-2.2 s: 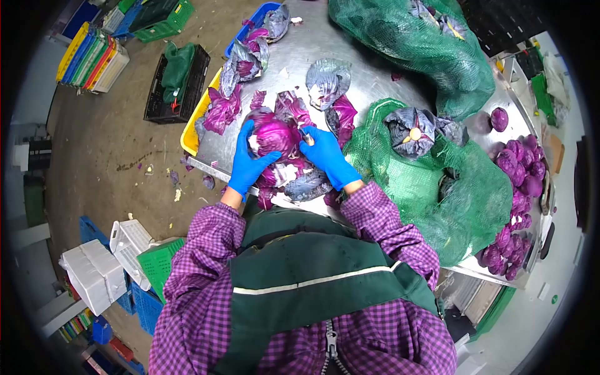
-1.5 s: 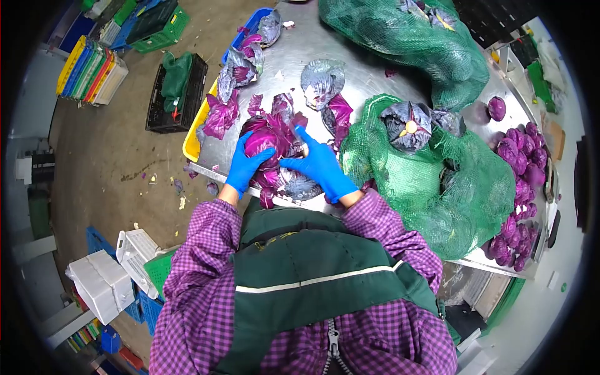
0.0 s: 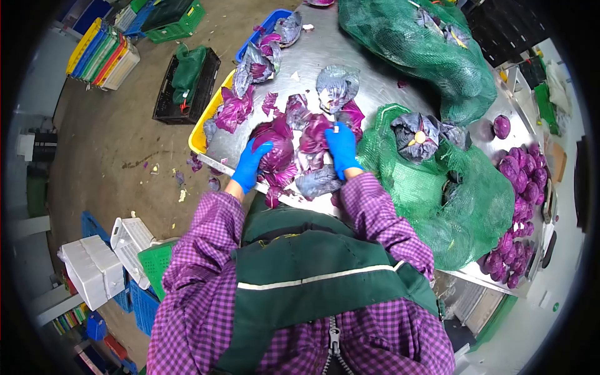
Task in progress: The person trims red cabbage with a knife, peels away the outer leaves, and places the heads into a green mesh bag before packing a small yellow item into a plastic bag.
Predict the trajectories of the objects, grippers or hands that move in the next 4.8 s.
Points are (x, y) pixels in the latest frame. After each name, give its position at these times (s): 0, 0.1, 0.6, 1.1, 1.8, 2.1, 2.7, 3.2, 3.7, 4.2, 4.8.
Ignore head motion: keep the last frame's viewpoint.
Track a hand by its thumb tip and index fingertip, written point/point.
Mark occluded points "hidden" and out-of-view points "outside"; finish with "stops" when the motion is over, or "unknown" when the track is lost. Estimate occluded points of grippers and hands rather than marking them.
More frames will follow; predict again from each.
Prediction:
red cabbage head: (272, 146) (271, 146) (276, 142) (276, 143) (277, 146) (278, 147) (288, 153) (288, 155) (292, 153) (283, 144) (285, 145)
curved knife with wooden handle: (336, 126) (337, 121) (291, 131) (300, 141) (301, 142) (308, 140) (331, 122) (362, 106) (340, 122) (319, 131) (334, 129)
left hand: (272, 146)/(267, 134) (268, 139)/(268, 134) (277, 133)/(274, 131) (277, 134)/(272, 131) (278, 138)/(269, 134) (275, 141)/(270, 134) (268, 148)/(278, 143) (277, 159)/(277, 133) (299, 171)/(279, 126) (256, 136)/(276, 130) (244, 134)/(288, 127)
right hand: (325, 130)/(327, 125) (329, 130)/(334, 121) (290, 154)/(300, 139) (287, 157)/(303, 141) (292, 156)/(302, 142) (300, 151)/(306, 139) (325, 143)/(330, 130) (338, 116)/(343, 115) (323, 124)/(327, 123) (308, 150)/(311, 133) (325, 135)/(330, 118)

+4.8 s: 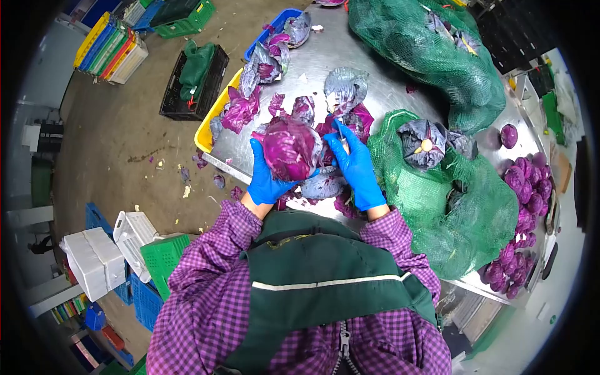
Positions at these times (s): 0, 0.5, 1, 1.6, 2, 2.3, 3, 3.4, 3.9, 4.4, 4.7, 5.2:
red cabbage head: (290, 149) (287, 147) (302, 153) (301, 153) (314, 162) (309, 153) (293, 141) (303, 153) (275, 148) (247, 141) (236, 152) (206, 141)
curved knife with wooden handle: (340, 135) (296, 159) (351, 112) (301, 159) (347, 126) (340, 156) (344, 169) (321, 145) (360, 145) (304, 119) (281, 124) (308, 121)
left hand: (249, 137)/(294, 130) (266, 136)/(297, 132) (275, 136)/(311, 140) (285, 135)/(312, 142) (298, 141)/(323, 148) (296, 142)/(303, 137) (304, 152)/(274, 120) (310, 178)/(299, 123) (257, 166)/(286, 114) (212, 152)/(261, 103) (230, 165)/(238, 114) (201, 164)/(205, 99)
right hand: (331, 140)/(336, 123) (314, 172)/(308, 133) (347, 122)/(352, 118) (319, 175)/(311, 140) (342, 141)/(343, 130) (323, 163)/(334, 147) (323, 178)/(331, 167) (326, 168)/(332, 148) (342, 141)/(347, 139) (270, 151)/(289, 129) (253, 157)/(267, 141) (280, 140)/(285, 146)

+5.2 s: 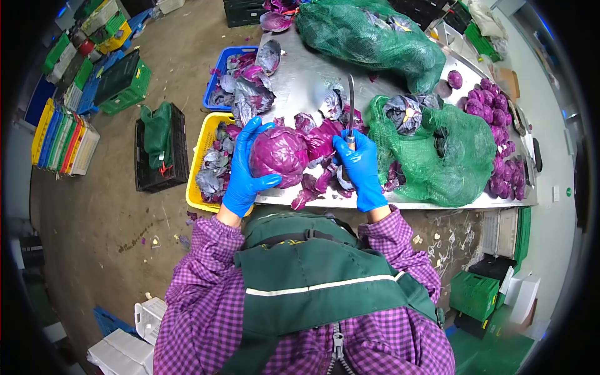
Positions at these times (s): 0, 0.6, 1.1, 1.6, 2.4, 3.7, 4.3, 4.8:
red cabbage head: (278, 157) (292, 178) (292, 188) (264, 153) (293, 163) (461, 183) (495, 161) (495, 161)
curved knife with wooden handle: (352, 116) (315, 150) (325, 165) (341, 162) (375, 174) hidden hidden hidden
left hand: (285, 178)/(258, 121) (293, 205)/(298, 138) (292, 212)/(298, 143) (238, 136)/(269, 127) (318, 150)/(310, 129) (506, 182)/(504, 193) (525, 187)/(526, 184) (523, 209)/(522, 209)
right hand: (334, 138)/(337, 143) (315, 176)/(315, 146) (325, 175)/(321, 160) (332, 160)/(333, 153) (375, 180)/(380, 168) (458, 237)/(452, 239) (466, 245)/(463, 245) (489, 259)/(485, 260)

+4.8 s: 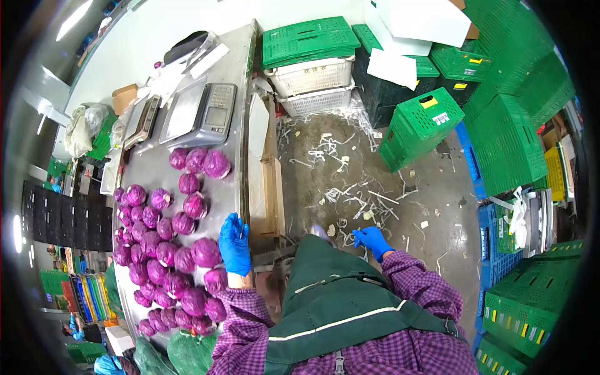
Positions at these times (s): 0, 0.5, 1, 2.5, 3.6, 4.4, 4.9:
clear plastic bag: hidden hidden (264, 59) (240, 65) hidden hidden (251, 66)
left hand: (226, 224)/(230, 215) (253, 82)/(257, 82) (251, 67)/(241, 62) (243, 80)/(244, 81) (214, 64)/(203, 62) (213, 62)/(204, 62) (209, 66)/(205, 61)
right hand: (353, 234)/(356, 242) (319, 146)/(322, 149) (274, 116)/(275, 121) (239, 82)/(238, 81) (227, 80)/(227, 81) (240, 69)/(239, 72) (257, 76)/(255, 79)

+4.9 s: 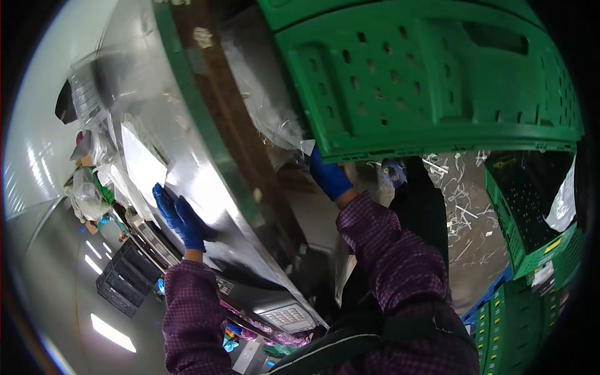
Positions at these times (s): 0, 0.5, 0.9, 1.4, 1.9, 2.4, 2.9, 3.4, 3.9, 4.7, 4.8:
clear plastic tray with yellow block: hidden (309, 185) (314, 188) (320, 214) (347, 239) (383, 271) (419, 347) (433, 346) (530, 296) outside outside
clear plastic bag: (267, 98) (275, 125) (276, 122) (291, 137) (299, 144) (307, 150) (307, 150) (307, 150) hidden hidden hidden
left hand: (178, 199)/(158, 187) (180, 207)/(164, 195) (358, 265)/(335, 241) (316, 208)/(319, 194) (341, 220)/(353, 204) (381, 245)/(384, 227) (406, 305)/(404, 284) (414, 328)/(410, 313) (422, 331)/(421, 319) (444, 322)/(444, 316) (450, 321)/(451, 316)
right hand: (305, 149)/(299, 139) (345, 188)/(339, 168) (351, 181)/(342, 170) (330, 183)/(334, 175) (238, 90)/(225, 106) (356, 212)/(355, 197) (438, 310)/(419, 290) (432, 327)/(425, 311) (526, 266)/(525, 251) (384, 357)/(376, 350) (381, 359)/(373, 352)

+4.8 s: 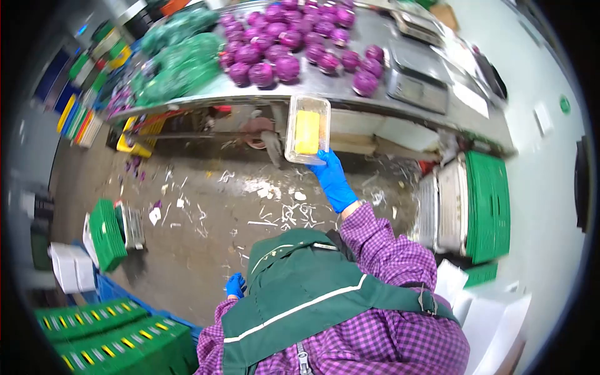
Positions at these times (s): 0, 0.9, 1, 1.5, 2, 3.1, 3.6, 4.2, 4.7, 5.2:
clear plastic tray with yellow block: (307, 130) (206, 67) (200, 54) (239, 9) outside hidden hidden hidden hidden hidden
left hand: (237, 273)/(238, 272) (218, 244)/(220, 244) (201, 230)/(204, 231) (184, 197)/(187, 203) (172, 174)/(175, 181) (139, 171)/(143, 176) (113, 140)/(115, 142) (96, 128)/(94, 128) (119, 109)/(124, 97) (110, 107)/(111, 98)
right hand: (320, 153)/(314, 141) (234, 69)/(226, 69) (220, 59)/(220, 52) (248, 14)/(256, 9) (211, 16)/(209, 16) (152, 88)/(153, 87) (146, 89)/(148, 86) (142, 101)/(148, 91) (134, 105)/(137, 97) (134, 105)/(138, 96)

